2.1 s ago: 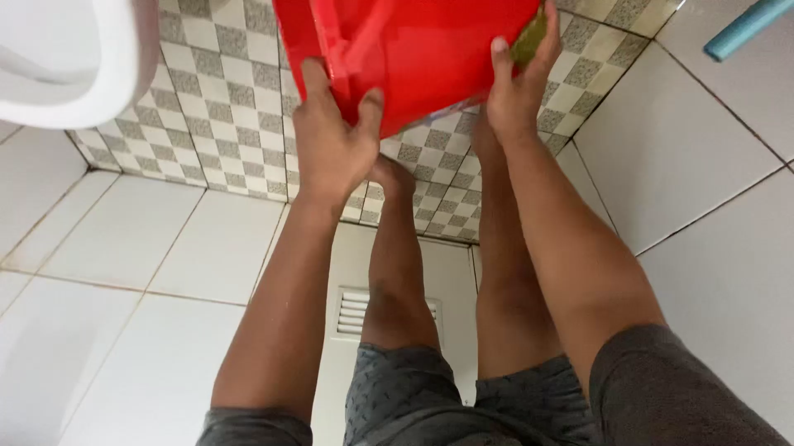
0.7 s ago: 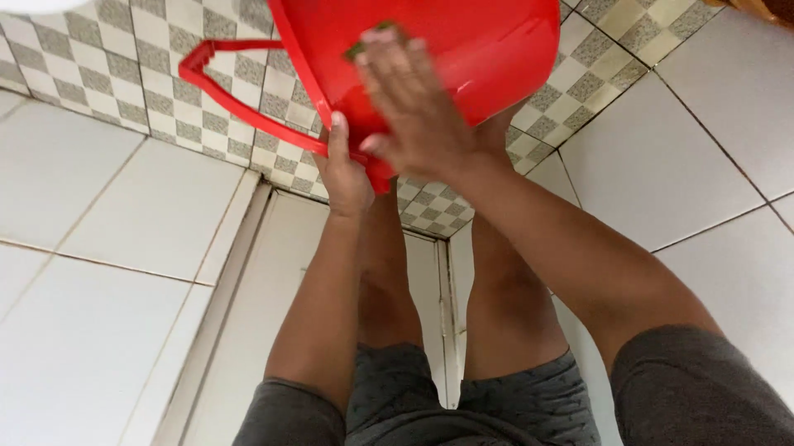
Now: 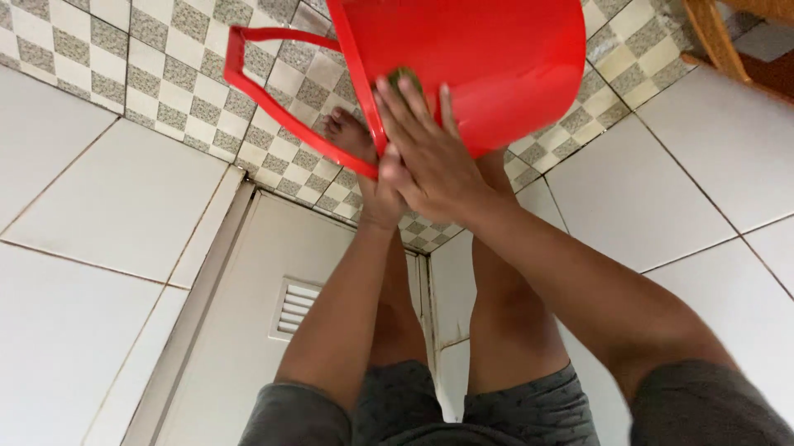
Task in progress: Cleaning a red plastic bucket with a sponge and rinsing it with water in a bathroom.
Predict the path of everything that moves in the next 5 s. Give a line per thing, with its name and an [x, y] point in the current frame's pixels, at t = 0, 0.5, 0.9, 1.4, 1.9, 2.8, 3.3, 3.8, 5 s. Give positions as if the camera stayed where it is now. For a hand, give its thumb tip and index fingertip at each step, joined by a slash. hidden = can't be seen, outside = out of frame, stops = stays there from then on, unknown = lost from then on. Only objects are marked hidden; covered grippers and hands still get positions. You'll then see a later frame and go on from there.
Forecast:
red plastic bucket: [453, 64] [436, 82] [431, 83] [435, 73] [447, 68] [456, 81] [464, 52] stops
green-yellow sponge: [403, 84] [403, 57] [402, 36] [393, 53] [481, 77] [567, 71] [557, 59] [546, 46] [576, 33]
left hand: [390, 148]/[357, 113] [390, 168]/[400, 147] [389, 188]/[397, 168] [390, 175]/[393, 149] [397, 162]/[386, 129] [360, 23]/[372, 40] [383, 57]/[383, 55] [385, 66]/[378, 56] [394, 53]/[388, 40]
right hand: [386, 149]/[385, 86] [336, 23]/[348, 29] [408, 96]/[401, 49] [384, 109]/[383, 50] [462, 132]/[466, 77] [531, 90]/[568, 44] [553, 38]/outside [537, 65]/[549, 27] [573, 35]/[570, 35]

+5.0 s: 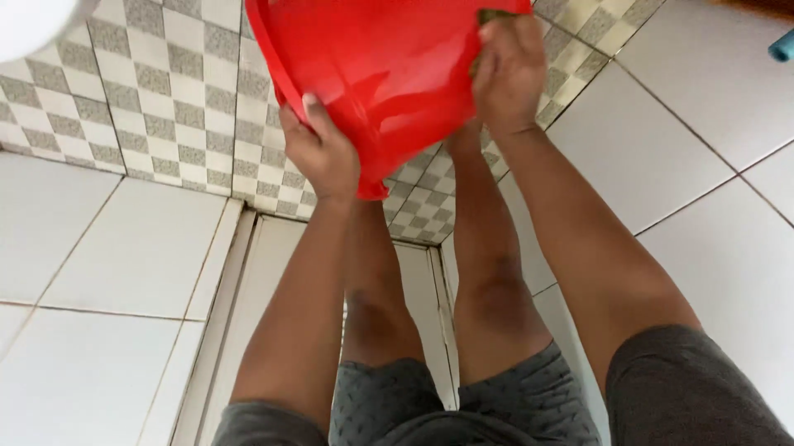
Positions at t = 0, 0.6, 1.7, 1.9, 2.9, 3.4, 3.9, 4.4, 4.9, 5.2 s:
red plastic bucket: [385, 68] [393, 76] [395, 102] [386, 102] [344, 83] [353, 69] [375, 58] [369, 66] [370, 70] [357, 79]
green-yellow sponge: [494, 25] [419, 38] hidden hidden [245, 59] [312, 28] [326, 68] [319, 84] hidden hidden
left hand: [310, 90]/[308, 76] [332, 136]/[327, 127] [284, 122]/[304, 116] [273, 120]/[292, 116] [272, 127]/[277, 107] [325, 162]/[316, 151] [356, 176]/[347, 163] [257, 100]/[285, 96] [262, 109]/[300, 121] [259, 108]/[299, 119]
right hand: [492, 27]/[488, 28] [409, 64]/[411, 56] [288, 63]/[305, 62] [281, 67]/[273, 68] [273, 86]/[253, 49] [344, 87]/[328, 36] [337, 131]/[331, 72] [333, 140]/[314, 97] unknown

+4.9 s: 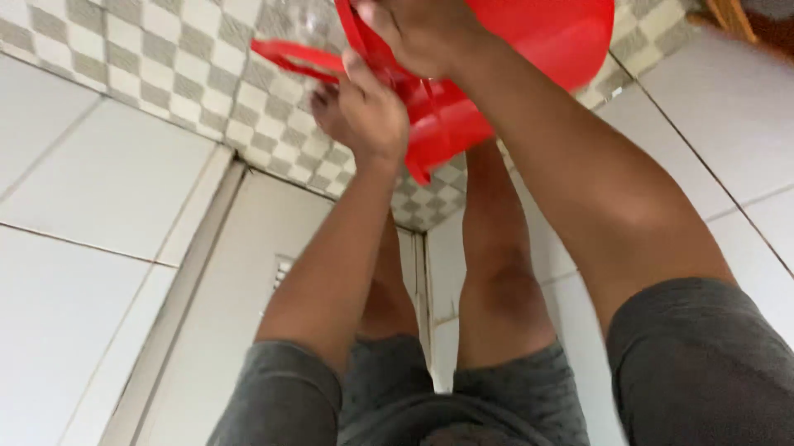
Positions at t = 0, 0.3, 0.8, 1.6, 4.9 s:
red plastic bucket: [471, 56] [460, 61] [464, 81] [473, 74] outside
left hand: [355, 71]/[376, 94] [357, 68]/[379, 91] [363, 83]/[381, 102] [373, 91]/[376, 89] outside

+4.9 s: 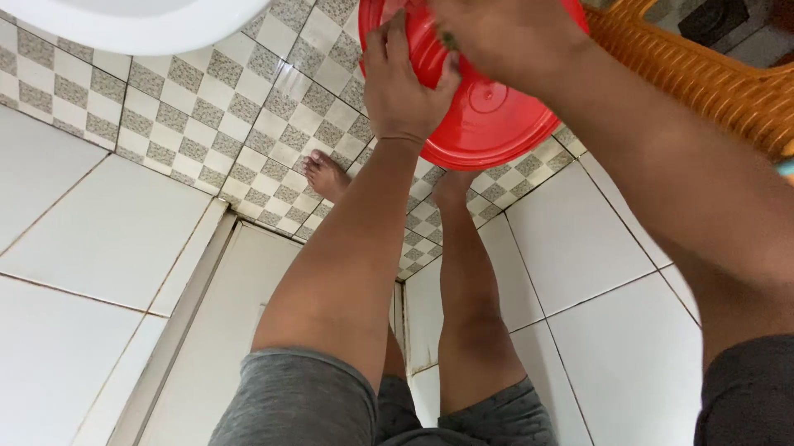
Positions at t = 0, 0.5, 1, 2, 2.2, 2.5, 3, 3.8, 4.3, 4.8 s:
red plastic bucket: [478, 74] [474, 84] [482, 91] [473, 98] [480, 99] [491, 101] [493, 105] [484, 115] [478, 110] [463, 112]
green-yellow sponge: [447, 37] [563, 45] [559, 54] [552, 71] [549, 84] [543, 102] [535, 130] [484, 92] [512, 102] hidden
left hand: [453, 58]/[402, 10] [447, 51]/[399, 9] [453, 54]/[408, 11] [438, 63]/[395, 28] [403, 56]/[394, 29] [421, 49]/[412, 28] [428, 51]/[418, 30] [418, 51]/[426, 46] [407, 51]/[403, 37] [407, 54]/[378, 44]
right hand: [457, 21]/[453, 11] [564, 53]/[571, 38] [499, 42]/[493, 34] [568, 69]/[574, 60] [488, 64]/[483, 48] [465, 84]/[482, 40] [515, 157]/[520, 131] [445, 141]/[463, 100] [478, 129]/[489, 96] unknown

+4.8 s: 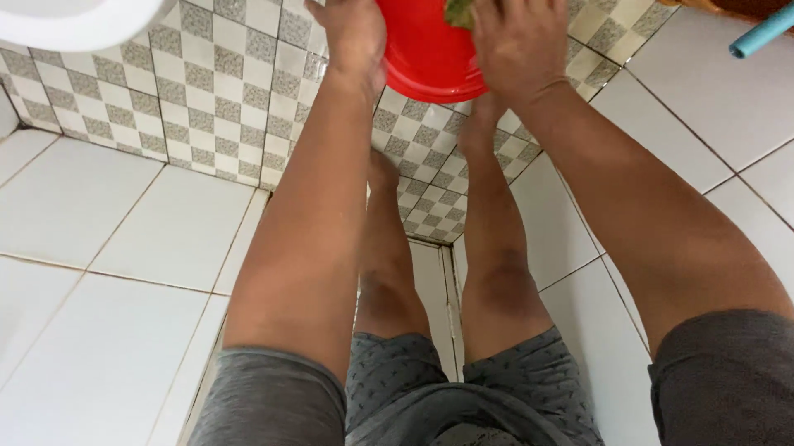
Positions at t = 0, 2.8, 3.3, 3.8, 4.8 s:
red plastic bucket: [440, 35] [450, 21] [439, 22] [459, 27] [448, 32]

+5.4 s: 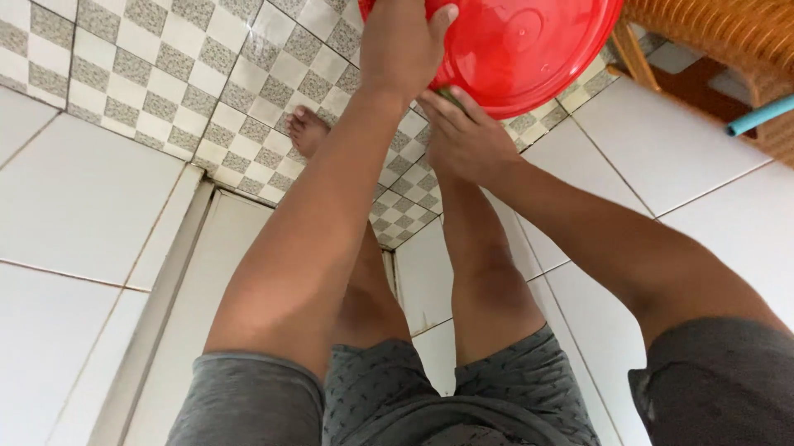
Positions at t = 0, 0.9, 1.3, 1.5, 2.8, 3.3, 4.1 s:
red plastic bucket: [515, 37] [515, 52] [518, 49] [508, 56] [505, 55] [493, 59] [485, 71]
green-yellow sponge: hidden [557, 86] [577, 72] [556, 96] [460, 103] [541, 90] [478, 120]
left hand: [458, 11]/outside [460, 7]/outside [461, 5]/outside [457, 10]/outside [454, 12]/outside [440, 20]/[439, 4] [435, 14]/[427, 12]
right hand: [449, 148]/[437, 116] [554, 90]/[568, 85] [575, 79]/[583, 77] [547, 92]/[559, 98] [484, 96]/[494, 97] [537, 91]/[542, 95] [484, 118]/[492, 123]

